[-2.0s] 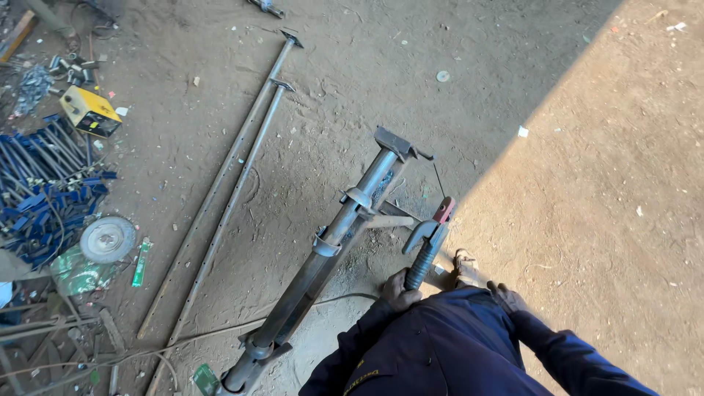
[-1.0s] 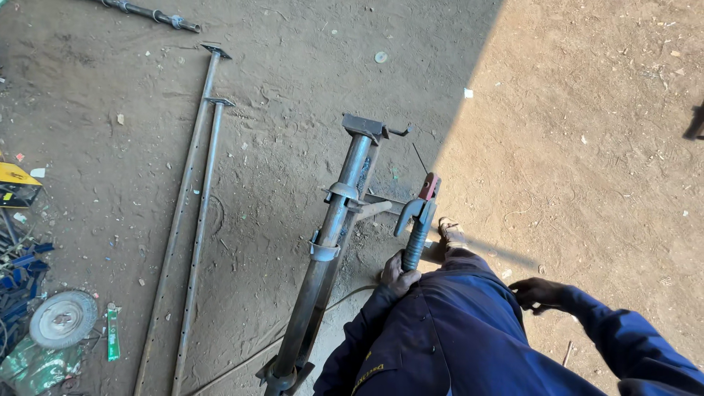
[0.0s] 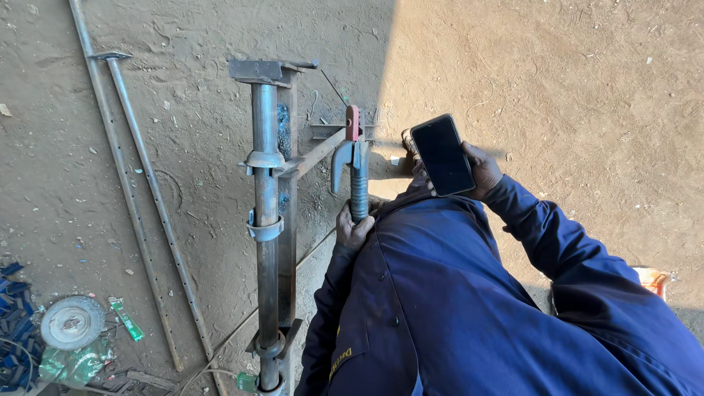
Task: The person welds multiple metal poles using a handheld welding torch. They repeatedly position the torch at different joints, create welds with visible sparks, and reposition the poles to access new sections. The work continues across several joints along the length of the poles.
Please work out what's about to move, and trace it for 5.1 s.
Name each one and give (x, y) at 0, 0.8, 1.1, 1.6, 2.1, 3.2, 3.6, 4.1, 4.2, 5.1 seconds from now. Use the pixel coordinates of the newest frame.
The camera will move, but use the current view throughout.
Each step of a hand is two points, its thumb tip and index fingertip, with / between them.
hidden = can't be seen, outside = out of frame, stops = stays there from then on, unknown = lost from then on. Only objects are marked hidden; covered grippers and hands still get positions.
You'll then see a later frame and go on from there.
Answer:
welding torch (electrode holder with red tip): (356, 160) (360, 157) (359, 157) (367, 154) (379, 147) (416, 124) (417, 123) (417, 131) (412, 135) (406, 164)
black smartphone: (442, 155) (439, 154) (437, 153) (476, 164) (485, 166) (520, 123) (527, 112) (517, 119) (523, 125) hidden
left hand: (370, 217)/(366, 204) (374, 214)/(370, 198) (374, 214)/(370, 198) (380, 212)/(372, 197) (392, 205)/(382, 191) (442, 176)/(425, 169) (445, 174)/(428, 173) (444, 183)/(427, 176) (440, 186)/(423, 177) (439, 208)/(421, 199)
right hand: (466, 139)/(425, 152) (466, 137)/(421, 152) (464, 135)/(419, 150) (478, 170)/(486, 169) (477, 172)/(474, 168) (516, 129)/(501, 130) (517, 127)/(504, 127) (506, 138)/(491, 138) (507, 141)/(494, 139) (487, 168)/(468, 152)

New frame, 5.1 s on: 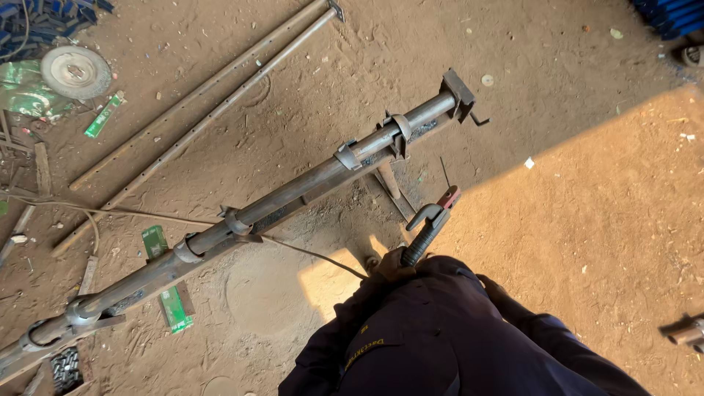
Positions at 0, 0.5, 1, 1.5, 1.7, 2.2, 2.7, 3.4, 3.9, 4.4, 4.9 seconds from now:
welding torch (electrode holder with red tip): (431, 224) (431, 216) (426, 215) (420, 219) (420, 220) (423, 225) (436, 223) (567, 158) (537, 177) (502, 168) (491, 170)
black welding cable: (330, 261) (330, 261) (330, 261) (330, 261) (330, 261) (330, 261) (330, 261) (410, 219) (402, 228) stops
left hand: (419, 271)/(412, 257) (416, 263)/(411, 250) (414, 260)/(408, 248) (409, 266)/(403, 252) (408, 266)/(404, 251) (404, 272)/(399, 259) (415, 271)/(411, 258) (476, 227)/(467, 198) (324, 190)/(308, 169) (319, 185)/(307, 170) (319, 186)/(306, 169)
right hand: (468, 289)/(466, 268) (480, 291)/(476, 272) (467, 282)/(463, 265) (461, 270)/(458, 259) (459, 270)/(456, 263) (459, 286)/(452, 279) (474, 253)/(470, 252) (552, 185)/(545, 162) (529, 212)/(547, 158) (493, 205)/(513, 151) (483, 206)/(502, 153)

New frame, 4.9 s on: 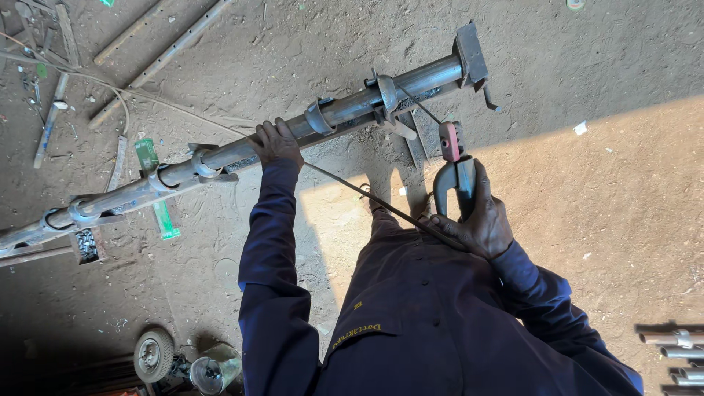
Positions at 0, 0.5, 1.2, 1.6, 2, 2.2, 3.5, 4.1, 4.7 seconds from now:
welding torch (electrode holder with red tip): (459, 178) (457, 176) (450, 170) (450, 165) (451, 166) (452, 166) (469, 191) (512, 201) (558, 158)
left hand: (290, 138)/(277, 119) (292, 140)/(277, 119) (291, 127)/(278, 104) (292, 124)/(283, 113) (295, 130)/(284, 114) (298, 132)/(283, 113) (293, 145)/(275, 115) (375, 213)/(378, 188) (384, 193)/(383, 180)
right hand: (434, 218)/(481, 160) (432, 216)/(478, 159) (426, 209)/(472, 155) (426, 206)/(473, 153) (428, 207)/(472, 155) (428, 207)/(473, 154) (445, 220)/(483, 177) (486, 228)/(519, 189) (546, 201)/(554, 144)

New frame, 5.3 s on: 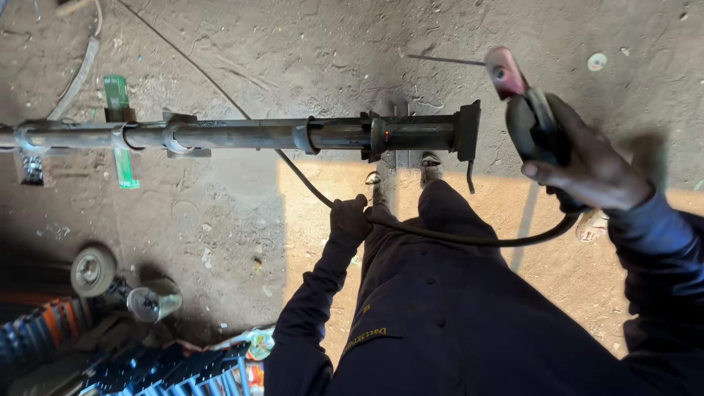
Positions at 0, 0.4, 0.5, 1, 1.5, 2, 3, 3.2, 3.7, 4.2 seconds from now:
welding torch (electrode holder with red tip): (533, 126) (527, 85) (525, 87) (515, 100) (512, 102) (512, 100) (510, 98) (512, 92) (482, 159) (373, 205)
black welding cable: (352, 215) (376, 225) (378, 227) (375, 230) (374, 230) (374, 228) (376, 224) (372, 220) (328, 188) (293, 161)
left hand: (370, 210)/(363, 209) (398, 218)/(394, 213) (399, 219)/(396, 214) (397, 217)/(394, 213) (398, 215)/(395, 212) (399, 214)/(396, 208) (402, 210)/(397, 199) (397, 212)/(388, 200) (325, 197)/(321, 182) (325, 150)/(312, 110)
right hand: (518, 173)/(533, 97) (530, 111)/(521, 66) (527, 111)/(518, 71) (512, 115)/(502, 89) (513, 121)/(501, 95) (509, 121)/(501, 91) (514, 119)/(499, 89) (521, 108)/(505, 83) (464, 187)/(457, 171) (350, 231)/(350, 229)

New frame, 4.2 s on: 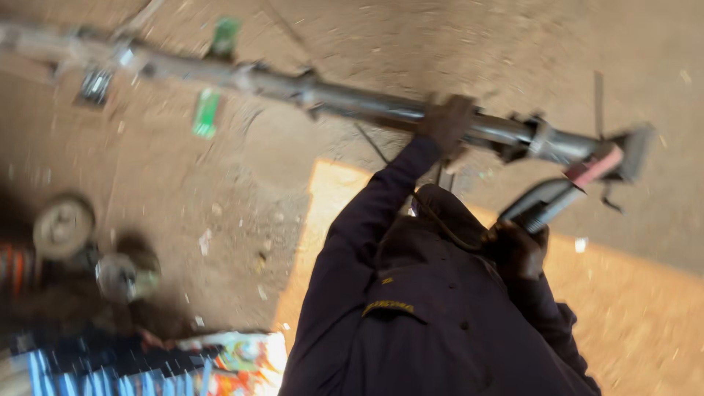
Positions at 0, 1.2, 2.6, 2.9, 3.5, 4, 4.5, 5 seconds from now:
welding torch (electrode holder with red tip): (550, 198) (326, 101) (326, 155) (327, 150) (332, 159) (370, 170) (417, 207) (426, 214)
small metal pin: hidden hidden hidden hidden hidden hidden (426, 97) (471, 106)
left hand: (467, 141)/(476, 97) (129, 119)/(126, 117) (112, 63)/(109, 60) (115, 54)/(113, 53) (107, 75)/(107, 77) (145, 22)/(144, 16) (431, 103)/(433, 98) (458, 105)/(463, 101)
right hand: (507, 222)/(505, 220) (313, 134)/(315, 128) (300, 171)/(311, 168) (298, 170)/(307, 170) (302, 175)/(314, 176) (337, 181)/(349, 182) (385, 210)/(398, 211) (394, 218)/(408, 215)

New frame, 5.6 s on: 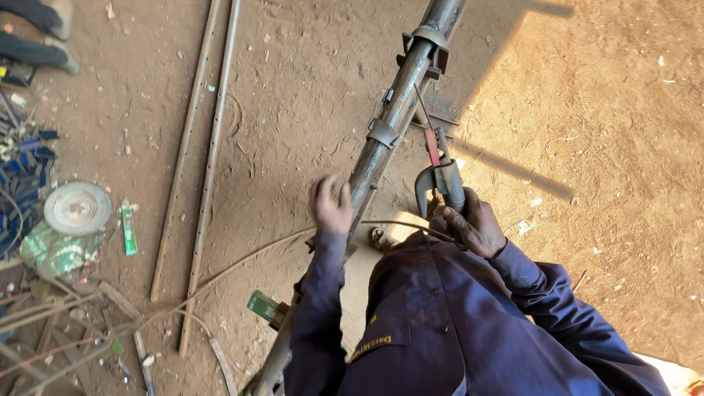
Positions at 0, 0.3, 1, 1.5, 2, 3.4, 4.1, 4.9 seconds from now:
welding torch (electrode holder with red tip): (444, 176) (426, 181) (420, 175) (421, 172) (428, 177) (422, 169) (428, 162) (425, 163)
left hand: (344, 183)/(335, 175) (306, 238)/(295, 235) (316, 233)/(303, 228) (320, 228)/(303, 224) (319, 235)/(306, 231) (323, 229)/(305, 225) (331, 218)/(317, 215) (329, 220)/(314, 217)
right hand: (447, 209)/(451, 199) (426, 212)/(435, 200) (421, 207)/(430, 198) (419, 200)/(432, 198) (426, 207)/(435, 199) (421, 197)/(429, 197) (424, 188)/(431, 186) (420, 190)/(430, 186)

